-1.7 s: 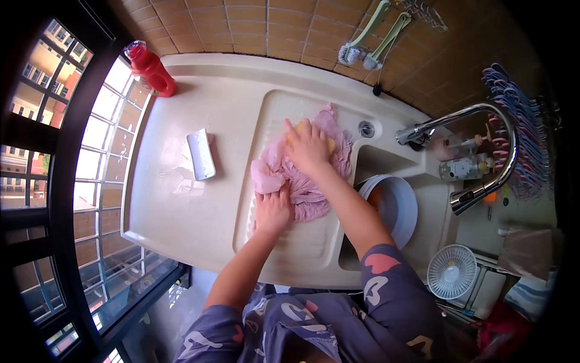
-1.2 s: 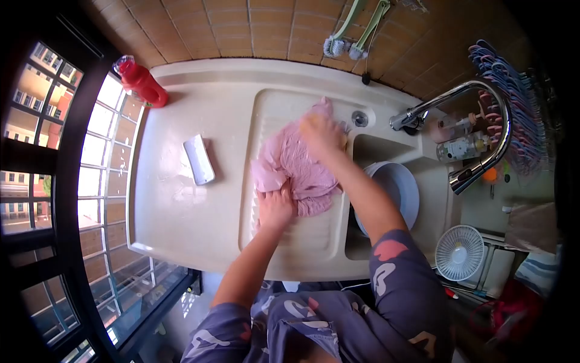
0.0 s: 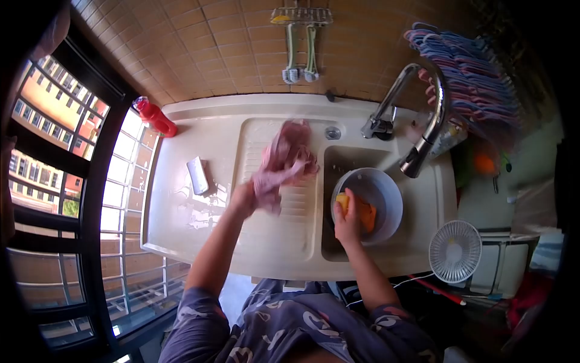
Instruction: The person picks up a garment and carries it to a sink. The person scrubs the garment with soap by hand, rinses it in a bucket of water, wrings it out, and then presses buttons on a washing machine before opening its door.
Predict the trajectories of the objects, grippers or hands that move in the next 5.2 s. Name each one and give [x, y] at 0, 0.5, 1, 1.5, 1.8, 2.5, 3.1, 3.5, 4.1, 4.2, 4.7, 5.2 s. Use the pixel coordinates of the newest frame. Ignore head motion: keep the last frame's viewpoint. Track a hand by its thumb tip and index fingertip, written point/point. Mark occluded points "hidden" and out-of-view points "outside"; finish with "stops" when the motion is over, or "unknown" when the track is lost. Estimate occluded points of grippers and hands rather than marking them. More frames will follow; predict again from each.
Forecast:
pink garment: [285, 163] [263, 169] [269, 164] [260, 173] [265, 170] [269, 161] [268, 162] [267, 169] [283, 173] [284, 172] [278, 185] [279, 193]
yellow soap bar: [343, 204] [284, 146] [256, 157] [283, 150] [297, 143] [288, 97] [309, 14] stops
left hand: [258, 177]/[266, 177] [260, 205]/[247, 188] [262, 207]/[250, 195] [263, 207]/[251, 193] [263, 207]/[253, 193] [263, 206]/[252, 193] [262, 206]/[251, 193] [269, 169]/[254, 142] [288, 160]/[285, 151] [288, 158]/[285, 148] [284, 189]/[274, 163] [282, 177]/[278, 167]
right hand: [336, 202]/[346, 189] [266, 154]/[268, 143] [248, 153]/[249, 141] [264, 162]/[262, 150] [279, 150]/[281, 137] [270, 109]/[267, 82] [256, 36]/[255, 22] [275, 139]/[282, 123] [284, 148]/[288, 146] [286, 145]/[288, 142] [277, 156]/[279, 140] [277, 146]/[279, 140]

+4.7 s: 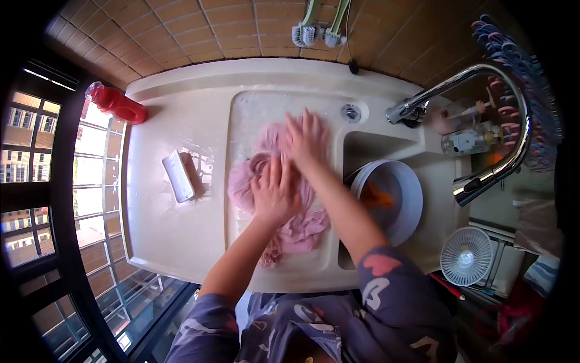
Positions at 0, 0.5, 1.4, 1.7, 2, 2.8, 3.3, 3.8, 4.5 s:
pink garment: [285, 186] [287, 196] [297, 197] [296, 185] [295, 186] [292, 185] [285, 180] [274, 171] [273, 180]
small orange cloth: [375, 196] [375, 196] [375, 196] [375, 196] [366, 202] [451, 210] hidden hidden hidden
left hand: [294, 191]/[280, 158] [290, 173]/[282, 159] [294, 167]/[287, 153] [293, 166]/[285, 156] [289, 166]/[280, 157] [290, 169]/[284, 156] [298, 212]/[271, 177] [283, 173]/[276, 153] [286, 165]/[283, 151]
right hand: [282, 146]/[285, 124] [283, 132]/[285, 124] [306, 125]/[311, 129] [374, 190]/[377, 187] [354, 202]/[355, 198] [428, 203]/[429, 198] [280, 159]/[291, 131] [277, 134]/[284, 126] [284, 151]/[288, 151]

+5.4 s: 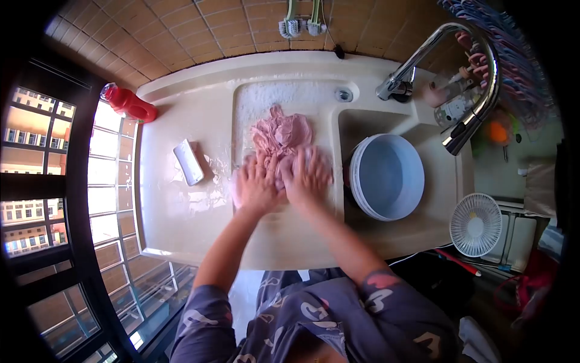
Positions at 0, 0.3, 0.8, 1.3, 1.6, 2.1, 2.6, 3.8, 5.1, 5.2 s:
pink garment: [281, 150] [260, 148] [269, 141] [265, 135] [265, 148] [268, 163] [281, 168] [281, 183] [280, 170] [273, 165]
left hand: [286, 185]/[271, 152] [289, 172]/[278, 146] [292, 162]/[284, 138] [292, 154]/[286, 147] [285, 171]/[279, 158] [278, 157]/[264, 130] [282, 149]/[277, 138] [276, 165]/[258, 143] [282, 195]/[262, 163] [278, 179]/[256, 151]
right hand: [293, 161]/[303, 145] [281, 151]/[283, 142] [284, 145]/[290, 148] [288, 118]/[294, 124] [264, 137]/[258, 121] [264, 129]/[262, 123] [276, 133]/[278, 133] [276, 143]/[283, 124] [260, 146]/[266, 126] [255, 143]/[258, 128]

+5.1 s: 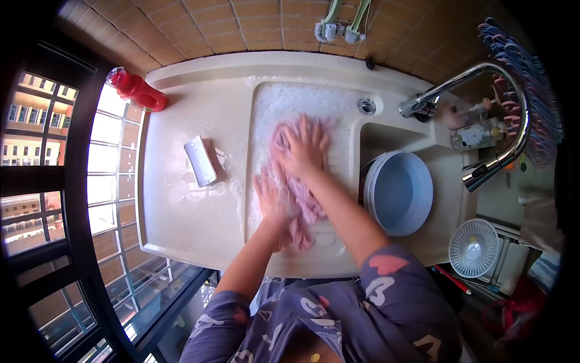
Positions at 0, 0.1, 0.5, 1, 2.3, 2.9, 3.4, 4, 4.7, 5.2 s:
pink garment: [297, 180] [291, 174] [298, 181] [298, 188] [302, 184] [289, 153] [291, 160] [295, 163] [306, 153] [311, 157]
left hand: [296, 204]/[279, 169] [294, 187]/[274, 156] [290, 180]/[290, 159] [295, 179]/[288, 159] [293, 171]/[289, 159] [305, 175]/[294, 150] [310, 166]/[303, 154] [303, 170]/[300, 149] [312, 163]/[302, 147] [317, 168]/[310, 150]
right hand: [280, 152]/[288, 133] [275, 148]/[279, 133] [289, 139]/[291, 130] [275, 138]/[280, 126] [280, 122]/[288, 125] [303, 150]/[306, 137] [295, 141]/[296, 127] [293, 153]/[295, 145] [293, 124]/[301, 124] [297, 131]/[305, 127]

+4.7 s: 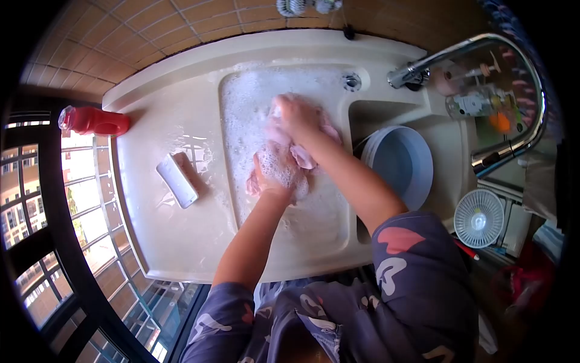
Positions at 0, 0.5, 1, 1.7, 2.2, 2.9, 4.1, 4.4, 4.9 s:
pink garment: [290, 147] [296, 150] [300, 144] [296, 141] [295, 141] [287, 160] [273, 145] [303, 167] [295, 167]
left hand: [299, 158]/[285, 140] [306, 161]/[294, 141] [296, 154]/[283, 135] [284, 158]/[277, 147] [298, 154]/[283, 132] [292, 169]/[279, 142] [283, 160]/[265, 139] [311, 209]/[293, 164] [299, 174]/[287, 151]
right hand: [269, 118]/[279, 115] [276, 126]/[284, 118] [304, 94]/[307, 94] [370, 155]/[370, 158] [330, 157]/[328, 135] [282, 156]/[283, 142] [255, 111]/[262, 108] [301, 164]/[313, 133] [302, 169]/[302, 153]

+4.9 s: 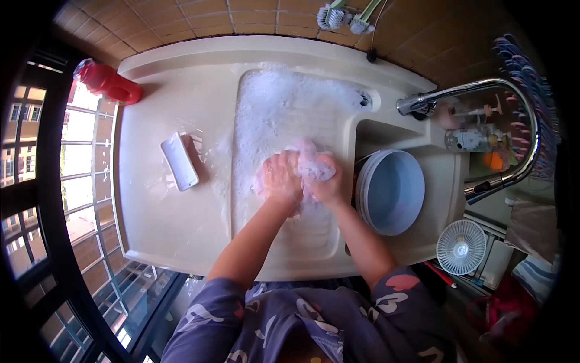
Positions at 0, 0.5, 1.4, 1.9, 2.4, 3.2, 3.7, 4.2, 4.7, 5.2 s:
pink garment: [299, 171] [299, 171] [297, 168] [316, 146] [321, 186] [276, 161] [280, 161] [288, 161] [397, 192] [359, 180]
left hand: [301, 178]/[294, 153] [302, 180]/[297, 159] [307, 167]/[300, 147] [314, 143]/[303, 130] [243, 200]/[228, 183] [285, 171]/[280, 154] [288, 173]/[283, 159] [294, 165]/[281, 157] [401, 199]/[414, 175] [357, 187]/[362, 172]
right hand: [306, 173]/[308, 158] [302, 173]/[309, 162] [308, 139]/[314, 137] [320, 95]/[323, 102] [297, 214]/[307, 202] [287, 129]/[286, 117] [289, 122]/[294, 117] [299, 113]/[306, 113] [390, 189]/[396, 180] [364, 185]/[369, 173]

